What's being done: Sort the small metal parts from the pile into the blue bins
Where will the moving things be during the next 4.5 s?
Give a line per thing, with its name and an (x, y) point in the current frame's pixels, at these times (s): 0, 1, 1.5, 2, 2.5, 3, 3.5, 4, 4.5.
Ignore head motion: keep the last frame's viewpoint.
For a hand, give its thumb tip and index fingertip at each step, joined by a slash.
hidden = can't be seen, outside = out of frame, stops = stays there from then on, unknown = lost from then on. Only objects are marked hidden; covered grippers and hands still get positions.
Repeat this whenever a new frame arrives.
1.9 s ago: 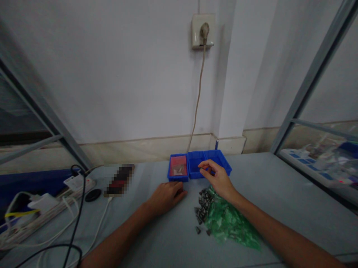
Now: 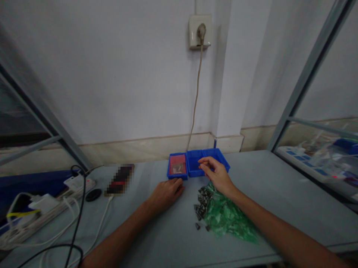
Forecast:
right hand: (201, 165)/(199, 163) (208, 160)/(204, 160) (205, 163)/(203, 161) (206, 163)/(204, 162) (202, 165)/(202, 162) stops

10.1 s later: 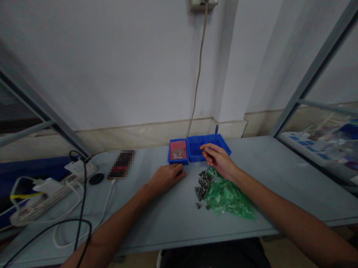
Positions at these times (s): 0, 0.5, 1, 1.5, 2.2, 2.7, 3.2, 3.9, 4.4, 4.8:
small dark metal part: (204, 149) (202, 149) (199, 154) (200, 151) (203, 150) (203, 150) (203, 151) (199, 153) stops
right hand: (205, 148)/(202, 149) (204, 149)/(200, 148) (198, 157)/(197, 153) (200, 153)/(200, 150) (203, 149)/(201, 150) (203, 149)/(201, 150) (203, 149)/(200, 150) (200, 155)/(199, 152) stops

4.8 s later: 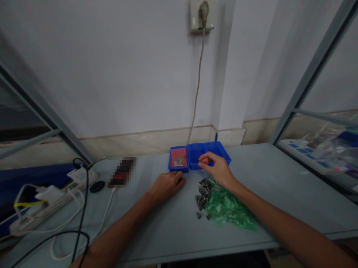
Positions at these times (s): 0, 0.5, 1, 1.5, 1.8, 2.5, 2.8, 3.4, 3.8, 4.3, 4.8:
small dark metal part: (200, 162) (201, 160) (205, 156) (204, 156) (200, 161) (200, 160) (203, 158) (200, 162) (201, 159) (203, 155) (199, 161)
right hand: (200, 164)/(200, 160) (201, 159)/(198, 159) (206, 155)/(204, 157) (204, 156)/(202, 155) (199, 164)/(201, 160) (201, 159)/(197, 160) (203, 157)/(200, 158) (200, 164)/(199, 160) (201, 159)/(199, 157) (204, 155)/(201, 154) (200, 164)/(198, 162)

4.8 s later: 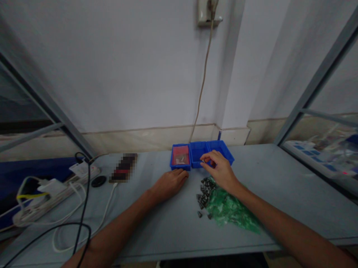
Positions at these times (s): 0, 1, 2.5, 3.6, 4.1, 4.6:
left hand: (186, 179)/(187, 179) (186, 179)/(183, 179) stops
right hand: (202, 163)/(201, 161) (207, 155)/(204, 155) (204, 158)/(204, 154) (203, 159)/(206, 151) (204, 158)/(201, 157) (205, 155)/(203, 156)

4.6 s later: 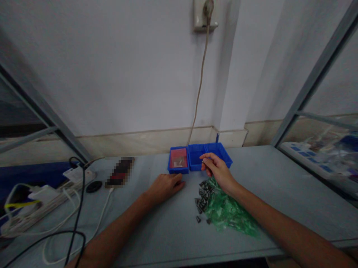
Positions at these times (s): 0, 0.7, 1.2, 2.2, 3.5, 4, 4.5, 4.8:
right hand: (204, 158)/(201, 159) (201, 163)/(199, 161) (201, 162)/(200, 161) (202, 159)/(198, 161) (204, 158)/(200, 158) (204, 157)/(202, 156) (200, 165)/(200, 163) (200, 163)/(198, 160)

